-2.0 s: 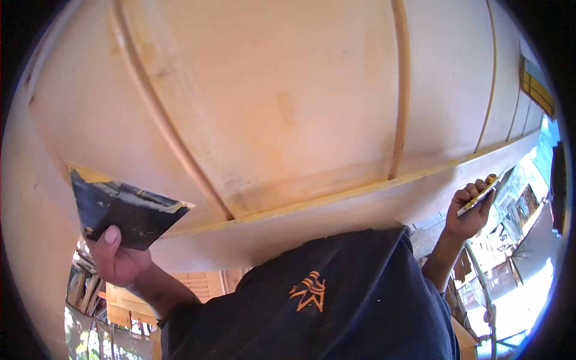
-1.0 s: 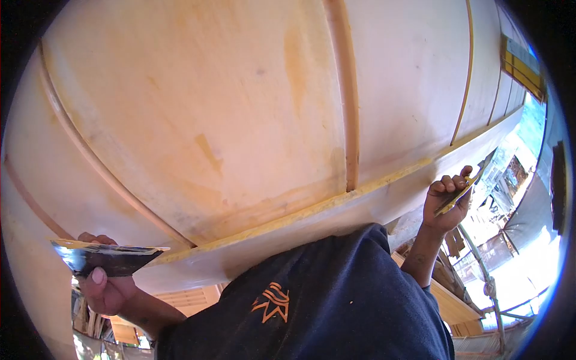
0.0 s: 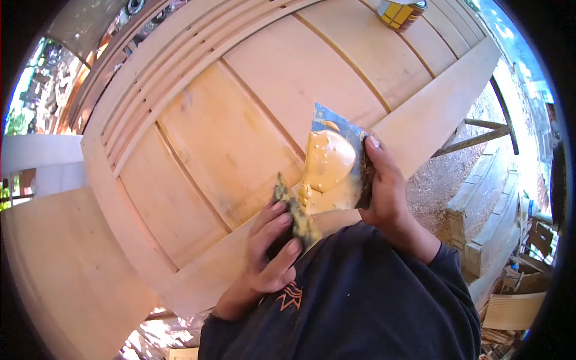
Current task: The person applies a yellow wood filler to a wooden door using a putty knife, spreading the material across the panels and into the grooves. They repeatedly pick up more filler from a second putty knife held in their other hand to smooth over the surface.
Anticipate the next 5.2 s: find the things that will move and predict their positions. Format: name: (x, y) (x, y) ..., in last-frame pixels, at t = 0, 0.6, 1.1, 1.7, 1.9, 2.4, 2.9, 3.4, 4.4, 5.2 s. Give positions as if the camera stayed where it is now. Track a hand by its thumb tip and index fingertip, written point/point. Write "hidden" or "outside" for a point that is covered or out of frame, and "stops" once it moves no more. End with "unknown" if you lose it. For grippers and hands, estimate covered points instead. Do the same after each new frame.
dark putty scraper blade: (295, 214) (285, 194) (275, 211) (272, 189) (268, 182) (279, 189) (282, 189) (273, 171) (281, 166) (265, 158)
wide metal scraper with blob of yellow filler: (333, 162) (366, 178) (348, 191) (354, 171) (369, 143) (387, 76) (396, 83) (402, 90) (403, 94) (391, 92)
left hand: (285, 242)/(291, 231) (274, 222)/(294, 208) (281, 256)/(301, 240) (250, 215)/(280, 197) (264, 214)/(281, 183) (298, 208)/(295, 181) (306, 199)/(300, 181) (284, 188)/(288, 165) (282, 176)/(294, 166) (282, 166)/(284, 157)
right hand: (372, 135)/(349, 131) (402, 154)/(380, 147) (382, 158)/(361, 155) (386, 146)/(368, 142) (398, 125)/(383, 120) (391, 82)/(396, 60) (394, 80)/(398, 62) (403, 90)/(407, 66) (403, 96)/(412, 68) (399, 100)/(405, 66)

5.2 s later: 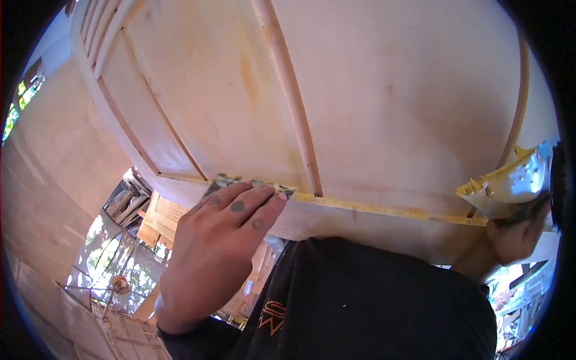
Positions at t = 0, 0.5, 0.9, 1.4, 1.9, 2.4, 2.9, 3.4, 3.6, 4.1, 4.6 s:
dark putty scraper blade: (248, 188) (261, 180) (246, 174) (171, 176) (151, 212) (213, 244) (232, 294) (313, 354) outside hidden outside
wide metal scraper with blob of yellow filler: (510, 183) (513, 179) (513, 177) (513, 182) (502, 186) (430, 266) (363, 288) (419, 335) (475, 308) (512, 313) (507, 309)
left hand: (259, 229)/(277, 202) (290, 239)/(294, 211) (266, 229)/(274, 205) (193, 213)/(203, 195) (155, 233)/(135, 209) (189, 256)/(188, 219) (237, 295)/(236, 296) (286, 329)/outside outside unknown
right hand: (503, 205)/(547, 200) (509, 194)/(548, 198) (512, 194)/(548, 194) (515, 200)/(546, 197) (527, 218)/(531, 192) (459, 295)/(465, 261) (399, 315)/(397, 293) (453, 351)/(459, 336) (510, 313)/(514, 292) unknown

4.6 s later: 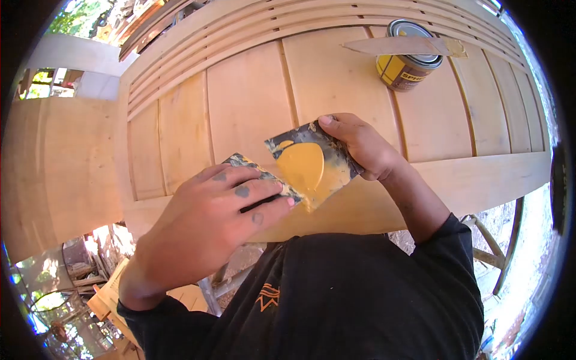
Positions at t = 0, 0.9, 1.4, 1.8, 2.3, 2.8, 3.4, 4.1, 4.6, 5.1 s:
dark putty scraper blade: (261, 181) (238, 123) (251, 47) (259, 41) (261, 40) (260, 44) (273, 119) (241, 77) (249, 45) (254, 83)
wide metal scraper with blob of yellow filler: (312, 162) (282, 89) (333, 102) (337, 99) (338, 98) (338, 97) (343, 94) (341, 95) (339, 95) (336, 101)
left hand: (249, 222)/(282, 201) (221, 121)/(247, 118) (235, 52)/(254, 45) (246, 43)/(263, 38) (250, 42)/(266, 37) (249, 46)/(265, 40) (265, 130)/(284, 116) (236, 85)/(252, 72) (238, 49)/(253, 42) (239, 93)/(255, 82)
right hand: (321, 116)/(310, 136) (303, 65)/(295, 76) (359, 81)/(351, 85) (363, 79)/(348, 87) (363, 79)/(348, 87) (363, 80)/(352, 89) (371, 77)/(358, 77) (368, 77)/(358, 79) (365, 77)/(352, 82) (362, 80)/(352, 83)

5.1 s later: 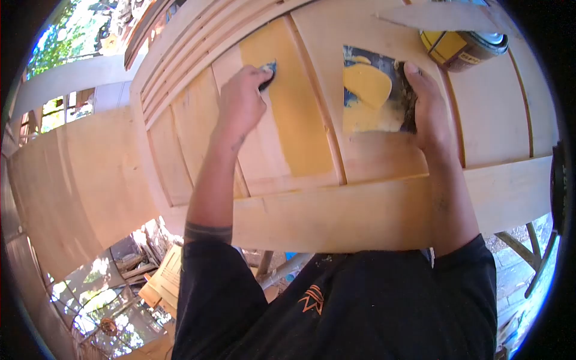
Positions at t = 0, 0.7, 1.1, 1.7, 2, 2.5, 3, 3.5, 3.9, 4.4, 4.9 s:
dark putty scraper blade: (266, 75) (328, 130) (336, 132) (345, 135) (343, 134) (235, 161) (287, 228) (233, 229) (252, 198) (211, 61) (233, 47)
wide metal scraper with blob of yellow filler: (377, 91) (388, 80) (396, 71) (401, 69) (404, 67) (365, 97) (318, 184) (331, 178) (324, 170) (369, 90) (361, 85)
left hand: (251, 90)/(268, 72) (296, 128)/(323, 128) (338, 118)/(334, 119) (346, 109)/(344, 116) (338, 113)/(340, 123) (225, 175)/(212, 146) (297, 239)/(298, 246) (227, 249)/(251, 240) (244, 230)/(278, 213) (195, 83)/(217, 56) (220, 60)/(237, 43)
right hand: (409, 62)/(394, 63) (419, 53)/(399, 56) (430, 53)/(413, 65) (437, 55)/(419, 65) (442, 55)/(424, 65) (412, 70)/(385, 71) (367, 142)/(336, 157) (376, 138)/(357, 161) (362, 132)/(351, 155) (407, 68)/(391, 77) (398, 60)/(383, 70)

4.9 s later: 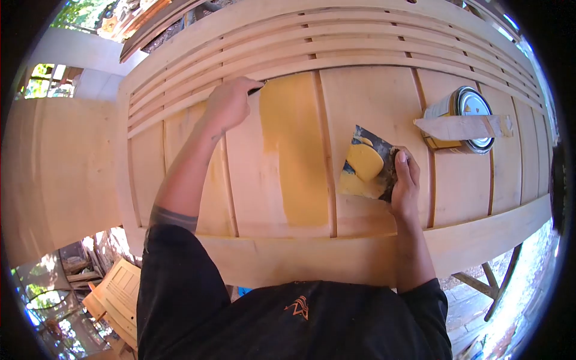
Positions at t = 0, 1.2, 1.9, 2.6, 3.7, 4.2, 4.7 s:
dark putty scraper blade: (255, 89) (275, 74) (282, 212) (307, 108) (302, 183) (280, 76) (296, 75)
wide metal scraper with blob of yellow filler: (368, 164) (362, 168) (363, 169) (371, 163) (366, 183) (364, 171) (366, 172)
left hand: (239, 99)/(259, 85) (258, 78)/(280, 73) (262, 219)/(285, 206) (297, 114)/(321, 103) (299, 188)/(305, 175) (262, 83)/(285, 70) (278, 78)/(296, 70)
right hand: (404, 151)/(388, 154) (397, 152)/(382, 161) (399, 152)/(385, 165) (402, 148)/(387, 156) (393, 152)/(375, 160) stops

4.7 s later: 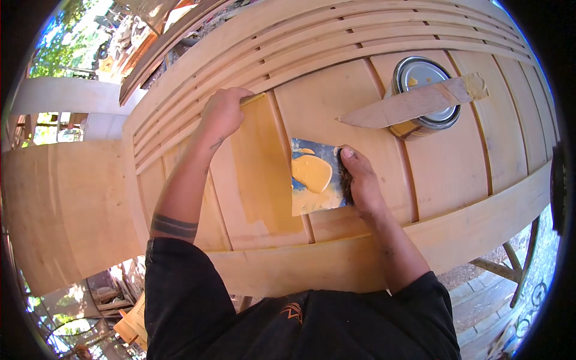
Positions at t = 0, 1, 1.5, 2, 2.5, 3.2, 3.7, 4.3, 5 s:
dark putty scraper blade: (249, 99) (261, 144) (291, 245) (252, 209) (306, 216) (249, 202) (243, 184) (273, 192) (302, 201)
wide metal scraper with blob of yellow filler: (319, 175) (329, 162) (331, 157) (327, 166) (333, 167) (340, 183) (352, 166) (366, 182) (379, 204)
left hand: (233, 106)/(249, 94) (250, 151)/(268, 143) (271, 250)/(289, 239) (252, 224)/(238, 200) (298, 226)/(306, 214) (252, 217)/(250, 197) (242, 190)/(253, 177) (306, 182)/(300, 184) (326, 185)/(322, 183)
right hand: (345, 146)/(329, 158) (360, 142)/(341, 143) (362, 139)/(346, 138) (358, 148)/(338, 150) (367, 152)/(349, 153) (382, 161)/(359, 163) (384, 146)/(368, 147) (389, 149)/(377, 153) (397, 158)/(387, 175)

